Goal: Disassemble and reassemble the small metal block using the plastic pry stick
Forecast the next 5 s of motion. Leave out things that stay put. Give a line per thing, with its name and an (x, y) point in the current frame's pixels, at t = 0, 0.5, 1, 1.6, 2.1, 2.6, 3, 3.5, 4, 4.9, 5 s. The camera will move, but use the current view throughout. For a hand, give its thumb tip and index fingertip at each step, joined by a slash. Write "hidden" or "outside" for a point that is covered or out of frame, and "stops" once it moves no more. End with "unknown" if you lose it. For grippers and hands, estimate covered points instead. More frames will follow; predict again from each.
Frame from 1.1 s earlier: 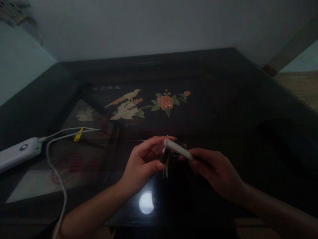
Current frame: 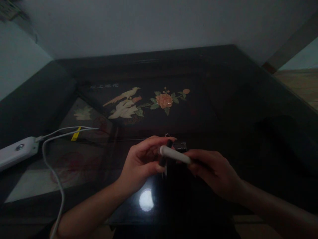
white toothbrush-like stick: (179, 157) (207, 130) (185, 147) (184, 148) (189, 142) (189, 147) (183, 155) (187, 147) stops
razor blade cartridge with green strip: (164, 157) (161, 146) (175, 156) (177, 156) (180, 150) (181, 160) (179, 167) (183, 174) (181, 176) (181, 171) (181, 171)
left hand: (171, 171)/(171, 141) (167, 159)/(165, 135) (178, 164)/(177, 149) (176, 165)/(182, 149) (173, 158)/(175, 146) (169, 151)/(173, 149) (176, 172)/(177, 164) (182, 194)/(187, 161) (179, 188)/(183, 163) (179, 180)/(185, 159) (178, 179)/(185, 159)
right hand: (185, 164)/(178, 164) (197, 146)/(195, 147) (179, 163)/(176, 160) (177, 167)/(180, 166) (184, 155)/(184, 157) (186, 163)/(186, 166) (182, 172)/(183, 172) (183, 166)/(181, 167) (178, 169)/(181, 168) (177, 167)/(182, 169) (178, 167)/(183, 169)

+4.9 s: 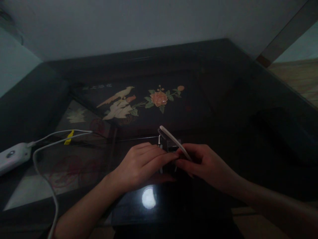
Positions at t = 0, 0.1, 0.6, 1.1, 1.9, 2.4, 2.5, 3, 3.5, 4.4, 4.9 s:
white toothbrush-like stick: (179, 144) (179, 145) (179, 145) (176, 145) (173, 146) (173, 145) (173, 144) (172, 146) (169, 161) (170, 158) (176, 141)
razor blade cartridge with green strip: (174, 168) (174, 168) (174, 167) (150, 143) (152, 150) (155, 151) (155, 151) (154, 150) (157, 145) (156, 144) (154, 149)
left hand: (173, 177)/(178, 156) (172, 176)/(178, 156) (171, 174)/(177, 158) (147, 155)/(156, 133) (152, 162)/(158, 137) (156, 161)/(159, 135) (156, 162)/(159, 136) (158, 159)/(159, 135) (159, 161)/(160, 135) (158, 161)/(161, 135) (155, 163)/(157, 136)
right hand: (171, 164)/(176, 166) (171, 164)/(177, 166) (173, 164)/(178, 166) (180, 157)/(170, 158) (180, 157)/(167, 153) (180, 155)/(167, 153) (179, 157)/(166, 154) (178, 158)/(166, 156) (177, 165)/(163, 162) (177, 164)/(165, 162) (181, 156)/(168, 153)

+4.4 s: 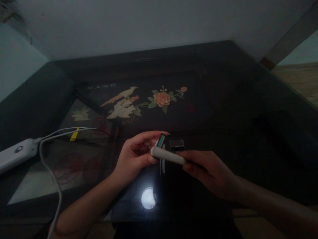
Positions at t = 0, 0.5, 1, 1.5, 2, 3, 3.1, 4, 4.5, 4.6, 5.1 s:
white toothbrush-like stick: (173, 157) (179, 141) (175, 155) (176, 153) (179, 141) (177, 147) (173, 161) (174, 163) (179, 145) (174, 164) (181, 141)
razor blade cartridge with green strip: (160, 142) (159, 148) (161, 143) (159, 146) (158, 148) (158, 149) (160, 144) (160, 145) (158, 150) (160, 146) (159, 149)
right hand: (180, 163)/(168, 161) (184, 155)/(172, 152) (182, 162)/(169, 160) (181, 161)/(171, 159) (182, 155)/(171, 153) (181, 157)/(170, 157) (179, 165)/(168, 165) (178, 167)/(169, 167) (183, 156)/(172, 156) (180, 167)/(170, 168) (184, 154)/(173, 154)

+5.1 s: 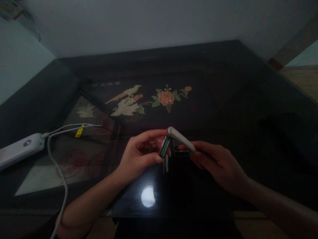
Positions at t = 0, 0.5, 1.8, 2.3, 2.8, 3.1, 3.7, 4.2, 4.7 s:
white toothbrush-like stick: (185, 141) (180, 157) (183, 142) (179, 161) (185, 142) (185, 140) (186, 141) (179, 161) (186, 140)
right hand: (189, 154)/(177, 154) (185, 164)/(176, 165) (187, 156)/(175, 155) (184, 167)/(174, 166) (187, 157)/(176, 156) (188, 155)/(176, 153) (189, 155)/(177, 154) (185, 167)/(173, 166) (188, 153)/(176, 151)

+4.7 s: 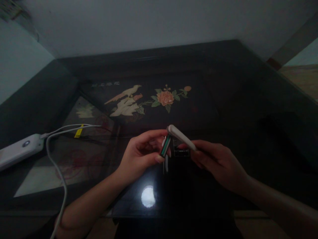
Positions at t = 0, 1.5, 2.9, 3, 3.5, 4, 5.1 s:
white toothbrush-like stick: (186, 140) (201, 119) (202, 141) (202, 141) (202, 141) (204, 154) (194, 132)
razor blade cartridge with green strip: (166, 146) (159, 136) (187, 186) (187, 187) (189, 179) (179, 142) (179, 143)
left hand: (167, 160)/(170, 133) (153, 133)/(169, 136) (191, 197)/(192, 184) (192, 197)/(193, 186) (188, 195)/(194, 180) (170, 149)/(174, 148) (170, 151)/(174, 150)
right hand: (188, 153)/(177, 151) (205, 125)/(198, 119) (186, 180)/(187, 180) (187, 181)/(189, 181) (186, 174)/(190, 176) (185, 137)/(185, 138) (185, 160)/(183, 137)

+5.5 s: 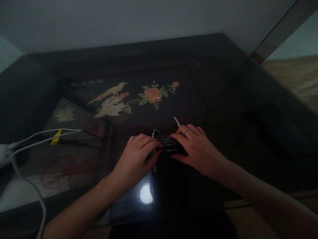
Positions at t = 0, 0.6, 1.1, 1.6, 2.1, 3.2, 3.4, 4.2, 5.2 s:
small clear cartridge case: (169, 146) (168, 146) (167, 145) (164, 151) (164, 152) (163, 150) (163, 151) (164, 154) (171, 145)
left hand: (159, 150)/(163, 149) (160, 153)/(165, 143) (160, 154)/(166, 143) (157, 158)/(164, 148) (157, 159)/(164, 151) (159, 157)/(163, 151) (158, 159)/(161, 153) (160, 155)/(159, 157) (162, 156)/(163, 156)
right hand: (173, 154)/(171, 138) (170, 152)/(170, 135) (171, 153)/(170, 137) (168, 159)/(168, 145) (166, 161)/(167, 147) (165, 160)/(166, 146) (165, 162)/(165, 146) (165, 166)/(165, 148) (176, 151)/(174, 135)

